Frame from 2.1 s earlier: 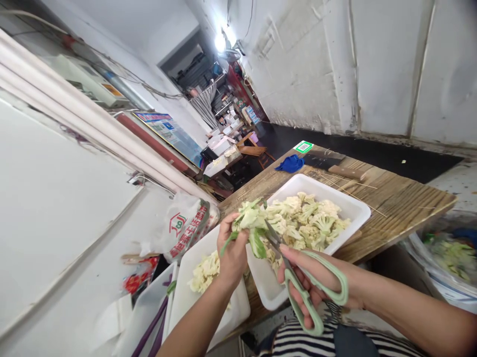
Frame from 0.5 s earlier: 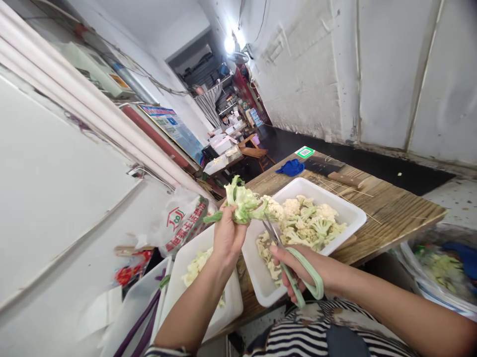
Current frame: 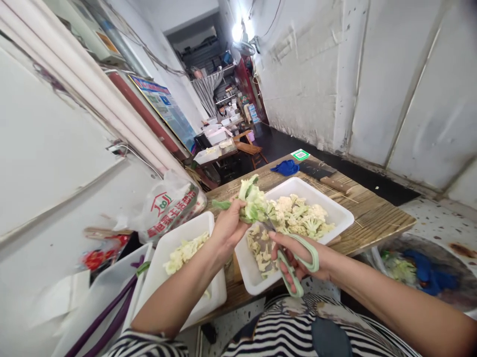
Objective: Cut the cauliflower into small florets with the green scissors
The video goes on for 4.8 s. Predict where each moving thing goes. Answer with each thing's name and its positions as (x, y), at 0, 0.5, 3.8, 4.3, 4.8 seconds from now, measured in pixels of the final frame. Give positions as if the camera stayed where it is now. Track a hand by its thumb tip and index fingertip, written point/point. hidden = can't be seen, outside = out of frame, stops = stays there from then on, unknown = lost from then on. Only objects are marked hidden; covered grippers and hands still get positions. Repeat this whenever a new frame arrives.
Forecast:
green-handled scissors: (287, 254) (293, 270) (354, 259) (316, 270) (292, 272)
leafy cauliflower stalk: (252, 201) (237, 201) hidden hidden hidden
large cauliflower floret: hidden hidden (258, 239) (259, 227) (242, 226)
left hand: (249, 204)/(244, 200) (232, 199)/(236, 193) (253, 238)/(253, 221) (258, 239)/(254, 230) (249, 233)/(237, 230)
right hand: (271, 233)/(273, 257) (275, 245)/(276, 278) (338, 258)/(333, 255) (303, 268)/(297, 273) (287, 283)/(278, 279)

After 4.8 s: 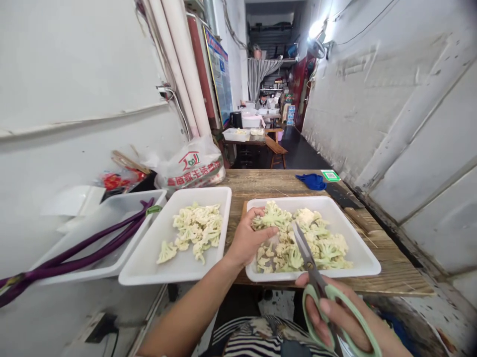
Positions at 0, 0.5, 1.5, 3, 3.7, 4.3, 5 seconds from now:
green-handled scissors: (319, 286) (314, 302) (317, 300) (329, 292) (331, 300) (327, 294) (323, 300)
large cauliflower floret: (271, 218) (267, 226) (278, 228) (282, 230) stops
left hand: (278, 228)/(264, 219) (271, 237)/(259, 235) (277, 242)/(275, 238) (276, 224)/(272, 225) (287, 238)/(283, 234) (283, 242)/(279, 240) (279, 232)/(278, 220)
right hand: (317, 294)/(295, 284) (305, 312)/(293, 284) (307, 305)/(296, 278) (326, 278)/(308, 297) (323, 294)/(331, 324) (314, 287)/(316, 311) (314, 299)/(309, 314)

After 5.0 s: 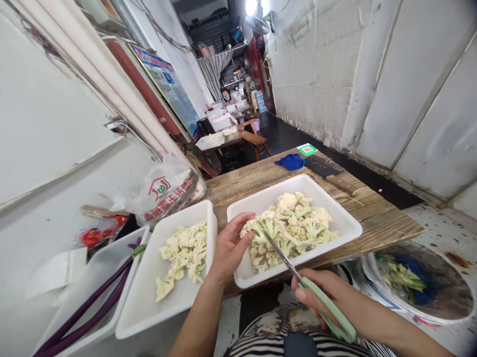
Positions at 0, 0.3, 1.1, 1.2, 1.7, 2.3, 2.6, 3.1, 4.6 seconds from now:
green-handled scissors: (306, 285) (309, 288) (309, 279) (308, 279) (317, 273) (307, 284) (298, 282) (292, 281) (307, 275)
large cauliflower floret: (258, 228) (259, 228) (263, 232) (263, 232) (264, 232) (252, 228) (246, 221) (250, 223) (251, 223)
left hand: (252, 231)/(251, 219) (252, 231)/(250, 216) (253, 236)/(260, 226) (252, 236)/(258, 227) (252, 227)/(256, 222) (244, 214)/(247, 212) (232, 211)/(234, 209) (237, 222)/(243, 214) (246, 218)/(243, 208)
right hand: (293, 289)/(299, 301) (295, 291)/(303, 306) (300, 275)/(293, 294) (300, 272)/(294, 293) (307, 249)/(298, 274) (301, 271)/(286, 296) (289, 276)/(284, 304) (282, 285)/(282, 300) (298, 280)/(295, 285)

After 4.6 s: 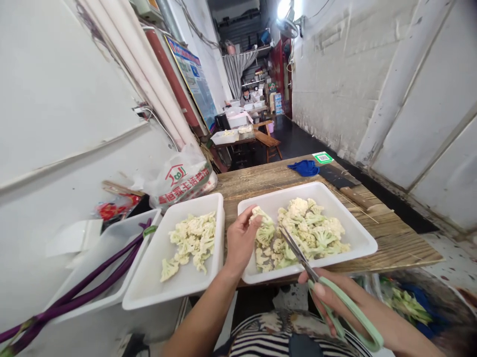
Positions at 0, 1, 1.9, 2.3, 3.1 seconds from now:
left hand: (260, 216)/(256, 206) (262, 220)/(262, 221) (267, 227)/(271, 214) (270, 234)/(268, 208) (260, 213)/(254, 219)
right hand: (310, 285)/(302, 290) (315, 273)/(293, 284) (312, 274)/(297, 289) (304, 286)/(298, 288) (311, 277)/(298, 279)

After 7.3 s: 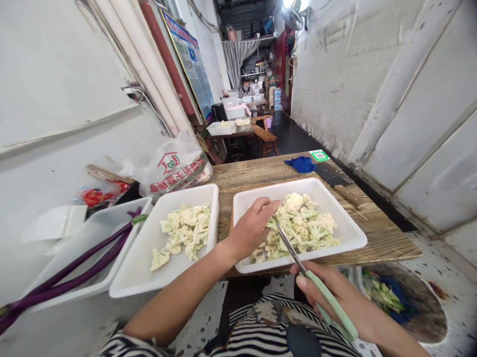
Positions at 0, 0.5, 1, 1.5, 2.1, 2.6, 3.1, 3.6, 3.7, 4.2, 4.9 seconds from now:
green-handled scissors: (309, 278) (309, 275) (323, 267) (326, 269) (323, 271) (329, 282) (318, 285) (321, 282) (321, 283) (337, 275) (337, 279)
pale cauliflower floret: hidden hidden hidden hidden hidden (277, 210) (278, 210) (280, 215) (280, 215) (269, 204) hidden
left hand: (263, 224)/(283, 204) (268, 232)/(290, 213) (275, 218)/(269, 208) (265, 200)/(269, 208) (281, 218)/(277, 209) (273, 216)/(276, 208) (270, 219)/(270, 217) (273, 223)/(276, 225) (274, 224)/(277, 226) (270, 208)/(269, 201) (263, 202)/(266, 198)
right hand: (295, 277)/(296, 288) (293, 269)/(307, 296) (318, 263)/(303, 268) (323, 266)/(305, 268) (320, 267)/(306, 274) (331, 279)/(305, 280) (313, 290)/(297, 279) (311, 291)/(306, 290) (311, 290)/(309, 293) (332, 267)/(321, 278) (334, 273)/(319, 276)

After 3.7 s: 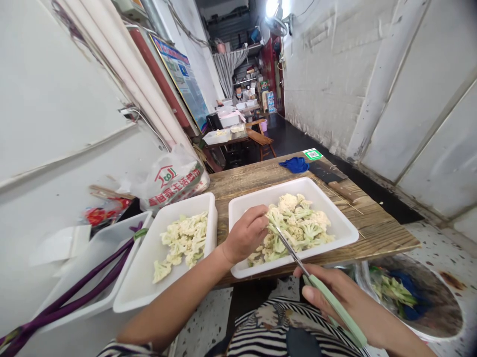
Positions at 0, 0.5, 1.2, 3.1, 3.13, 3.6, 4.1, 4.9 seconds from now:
green-handled scissors: (312, 281) (329, 272) (329, 276) hidden hidden (316, 283) (317, 288) (315, 281)
pale cauliflower floret: (271, 217) (261, 207) hidden hidden hidden hidden hidden hidden
left hand: (266, 227)/(268, 228) (262, 211)/(261, 204) (257, 206)/(260, 201) (269, 220)/(267, 221) (269, 218)/(266, 220) (268, 211)/(271, 213) (275, 222)/(280, 213) (271, 221)/(277, 220)
right hand: (301, 289)/(302, 292) (322, 264)/(315, 276) (325, 270)/(314, 274) unknown

